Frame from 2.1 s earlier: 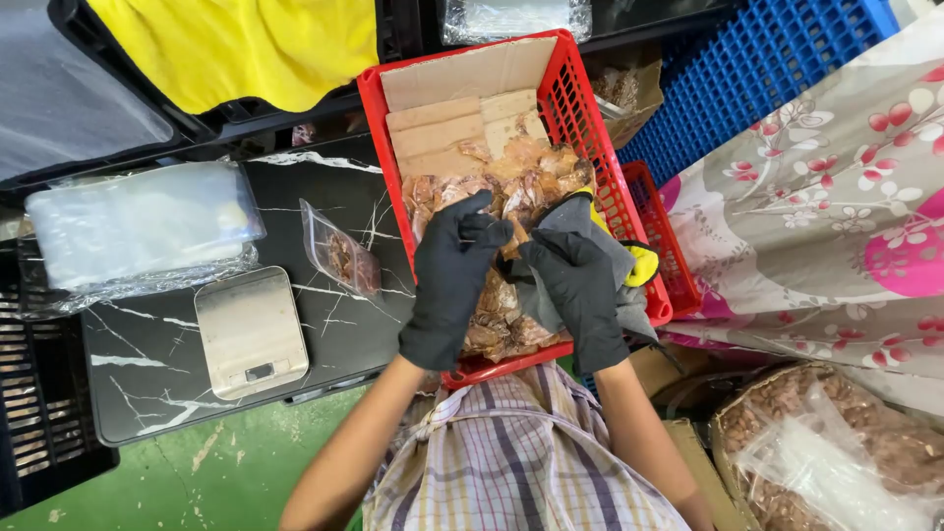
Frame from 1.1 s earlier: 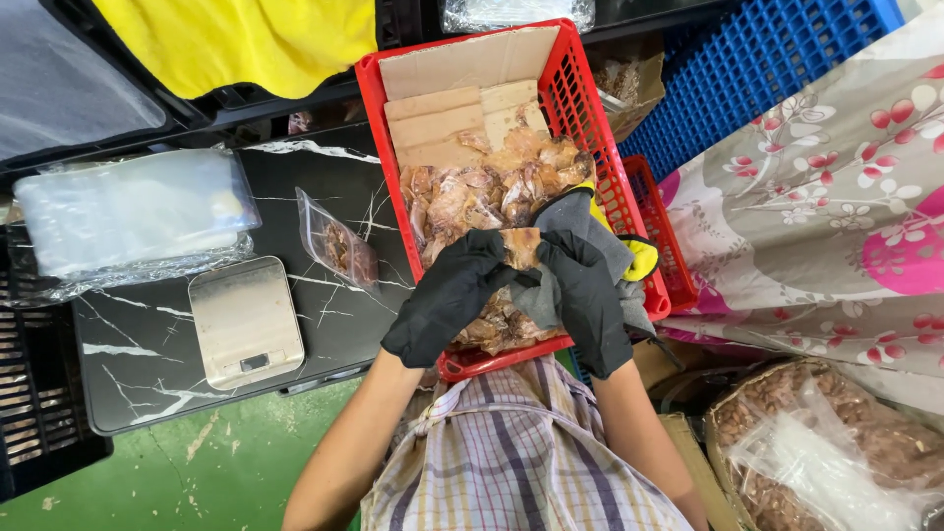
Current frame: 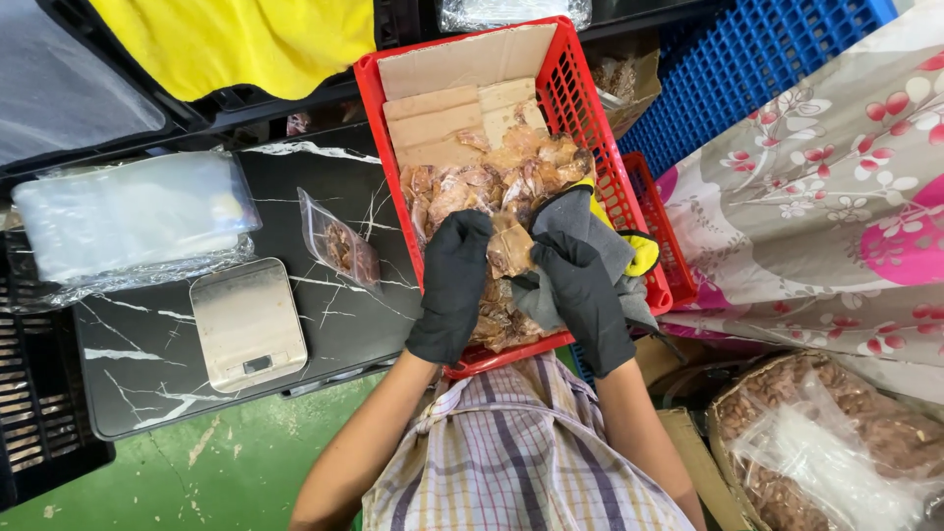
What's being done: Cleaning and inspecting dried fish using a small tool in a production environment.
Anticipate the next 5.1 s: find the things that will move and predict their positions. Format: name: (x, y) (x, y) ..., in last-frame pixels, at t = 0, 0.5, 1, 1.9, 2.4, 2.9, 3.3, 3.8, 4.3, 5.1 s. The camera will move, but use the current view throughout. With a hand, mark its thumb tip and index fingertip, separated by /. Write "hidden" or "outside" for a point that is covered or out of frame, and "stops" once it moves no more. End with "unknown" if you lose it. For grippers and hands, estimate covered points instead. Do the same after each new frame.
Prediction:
grey and yellow cloth: (602, 248) (598, 243) (591, 245) (597, 242) (604, 242) (590, 247) (565, 260) (605, 248) (587, 257) (581, 251)
tan dried fish piece: (509, 246) (494, 247) (496, 242) (501, 237) (495, 238) (517, 232) (510, 220) (604, 180) hidden hidden
left hand: (481, 224)/(481, 229) (480, 219)/(478, 219) (478, 211)/(474, 212) (472, 210)/(471, 210) (473, 209)/(475, 217) (479, 220)/(497, 210) (500, 209)/(498, 215) (600, 162)/(589, 171) (567, 152)/(534, 160) (485, 231)/(481, 232)
right hand: (531, 249)/(530, 241) (508, 255)/(501, 240) (505, 257)/(511, 234) (528, 237)/(523, 223) (514, 268)/(510, 232) (521, 242)/(526, 236) (544, 221)/(558, 195) (540, 266)/(546, 248) (594, 242)/(599, 232) (566, 229)/(579, 213)

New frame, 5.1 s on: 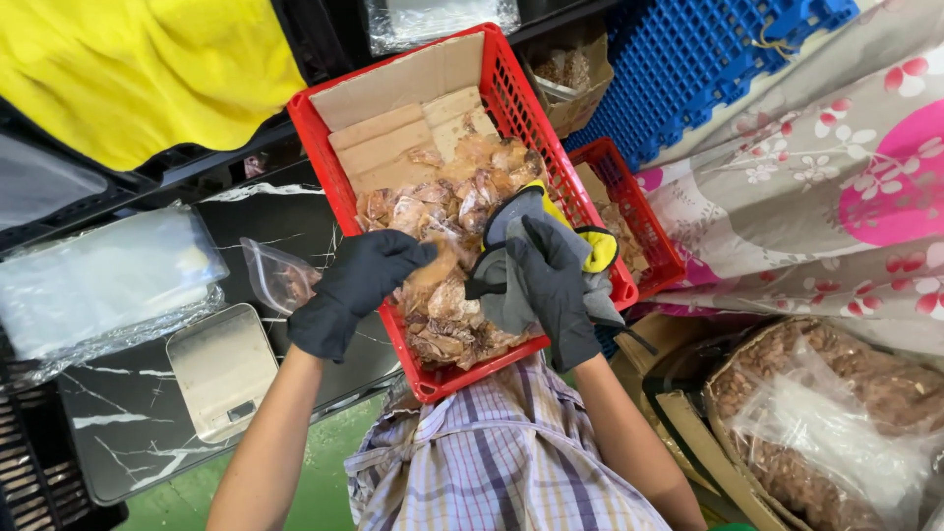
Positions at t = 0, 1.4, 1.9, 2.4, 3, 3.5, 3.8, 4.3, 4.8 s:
grey and yellow cloth: (528, 258) (544, 253) (542, 259) (535, 274) (565, 269) (527, 256) (531, 239) (550, 254) (546, 252)
tan dried fish piece: (432, 265) (424, 251) (443, 246) (547, 190) hidden hidden hidden hidden hidden
pale pinkish dried fish piece: hidden hidden hidden hidden (457, 300) (442, 295) (455, 248) (466, 224) (426, 201)
left hand: (426, 254)/(424, 255) (409, 240)/(412, 230) (445, 278)/(433, 243) (528, 203)/(530, 169) (485, 170)/(470, 169) (446, 267)/(440, 265) (430, 228)/(432, 215) (453, 233)/(451, 219) (403, 225)/(405, 204)
right hand: (508, 240)/(522, 220) (450, 255)/(443, 229) (455, 291)/(426, 276) (548, 262)/(542, 253) (635, 233)/(636, 222) (560, 214)/(566, 199) (496, 250)/(507, 222) (448, 260)/(449, 247) (461, 264)/(457, 245)

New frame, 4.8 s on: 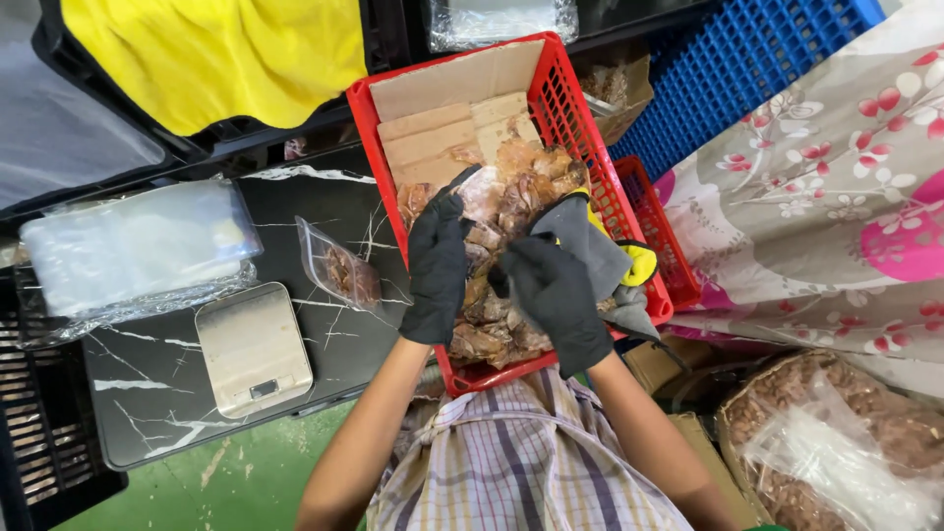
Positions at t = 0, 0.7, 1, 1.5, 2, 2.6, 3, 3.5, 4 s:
grey and yellow cloth: (596, 257) (590, 252) (561, 267) (609, 265) (601, 262) (592, 255) stops
pale pinkish dried fish piece: (479, 196) (510, 248) (494, 242) (505, 255) (494, 247) (486, 221) (482, 219) (485, 218) (488, 225)
left hand: (452, 218)/(457, 197) (495, 254)/(489, 222) (480, 226)/(473, 247) (503, 228)/(502, 238) (481, 225)/(481, 232) (447, 215)/(465, 208) (459, 221)/(454, 254) (440, 222)/(456, 207) (447, 220)/(471, 210)
right hand: (510, 260)/(507, 242) (505, 257)/(501, 245) (536, 240)/(539, 216) (521, 221)/(516, 200) (495, 220)/(505, 204) (506, 219)/(514, 201) (501, 249)/(494, 231) stops

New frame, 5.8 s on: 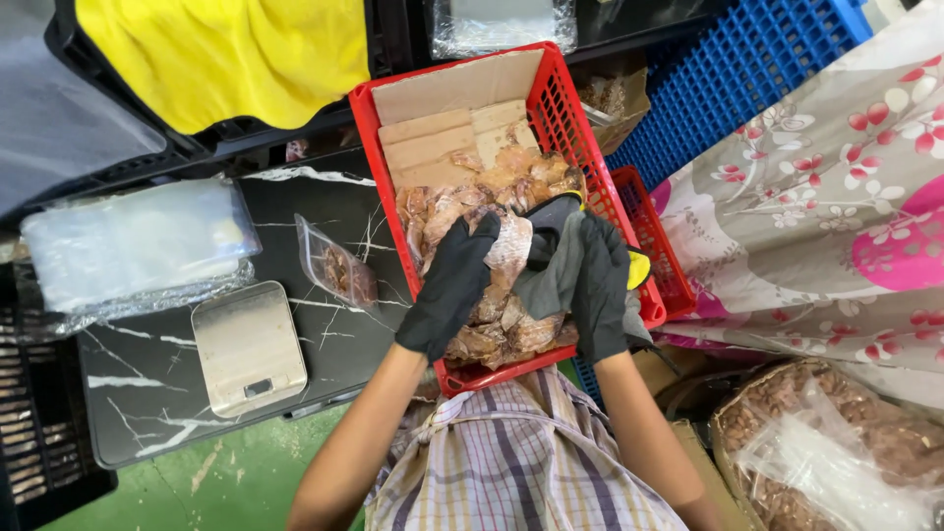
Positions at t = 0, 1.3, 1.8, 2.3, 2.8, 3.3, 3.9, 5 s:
grey and yellow cloth: (563, 263) (618, 246) (564, 277) (552, 276) (600, 272) stops
orange-tan dried fish piece: hidden hidden (521, 215) (502, 223) (504, 240) (499, 244) (505, 246) (501, 233)
left hand: (498, 206)/(488, 201) (541, 266)/(540, 257) (503, 215)/(496, 207) (502, 233)/(481, 223) (514, 250)/(504, 236) (512, 261)/(507, 235) (520, 262)/(506, 235) (504, 255)/(498, 226)
right hand: (562, 241)/(566, 208) (692, 173)/(706, 167) (522, 241)/(533, 220) (523, 219)/(539, 206) (517, 236)/(515, 223) (513, 235)/(514, 227) (504, 235)/(505, 220) (500, 245)/(493, 237)

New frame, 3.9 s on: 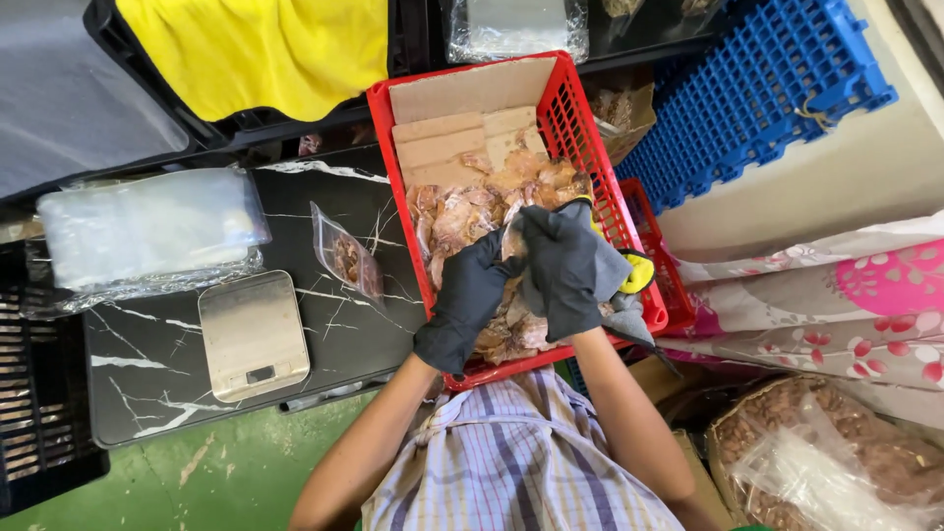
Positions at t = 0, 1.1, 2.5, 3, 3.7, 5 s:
grey and yellow cloth: (605, 265) (599, 267) (598, 261) (583, 290) (613, 266) (610, 270)
orange-tan dried fish piece: (513, 240) (511, 227) (514, 220) (515, 288) (531, 256) (501, 223)
left hand: (527, 257)/(514, 230) (512, 249)/(508, 220) (504, 246)/(497, 243) (529, 288)/(533, 255) (524, 229)/(524, 238) (480, 218)/(469, 218)
right hand: (514, 228)/(515, 215) (509, 238)/(502, 231) (525, 239)/(528, 259) (523, 276)/(507, 255) (547, 217)/(546, 214) (527, 210)/(528, 206)

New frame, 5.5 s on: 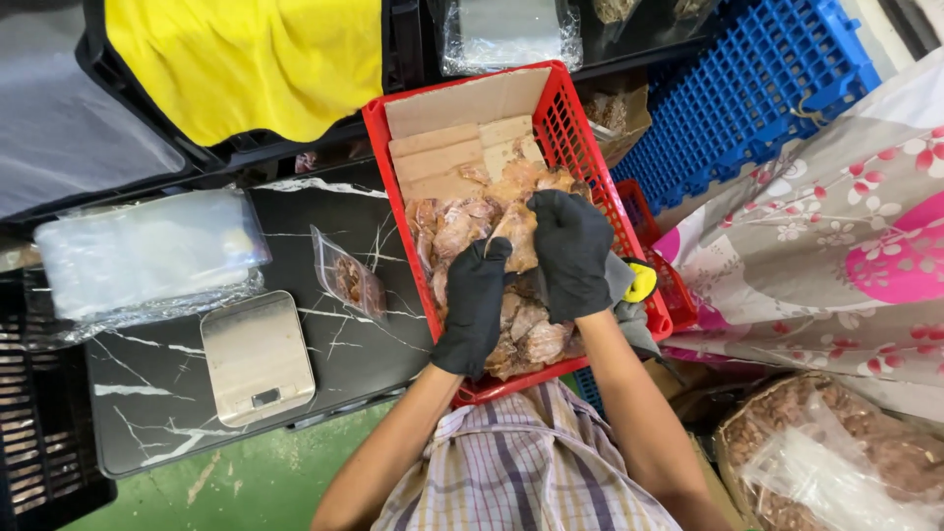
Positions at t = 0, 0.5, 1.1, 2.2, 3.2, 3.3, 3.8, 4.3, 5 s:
grey and yellow cloth: (619, 283) (601, 268) (570, 259) (600, 270) (566, 291) (565, 291) (592, 267) (598, 270) (606, 273)
orange-tan dried fish piece: (516, 236) (504, 231) (508, 247) (523, 235) (546, 268) (540, 263) (513, 239) (516, 235) (515, 254)
left hand: (498, 237)/(496, 238) (510, 242)/(509, 231) (483, 268)/(469, 232) (471, 235)/(493, 238) (546, 246)/(556, 227) (563, 256)/(560, 233) (516, 227)/(515, 224) (516, 231)/(509, 225) (525, 235)/(520, 223)
right hand: (527, 217)/(522, 214) (511, 190)/(525, 190) (575, 184)/(580, 184) (503, 266)/(507, 234) (570, 242)/(568, 235) (569, 243)/(569, 233) (535, 254)/(534, 243) (537, 275)/(522, 254) (536, 243)/(527, 228)

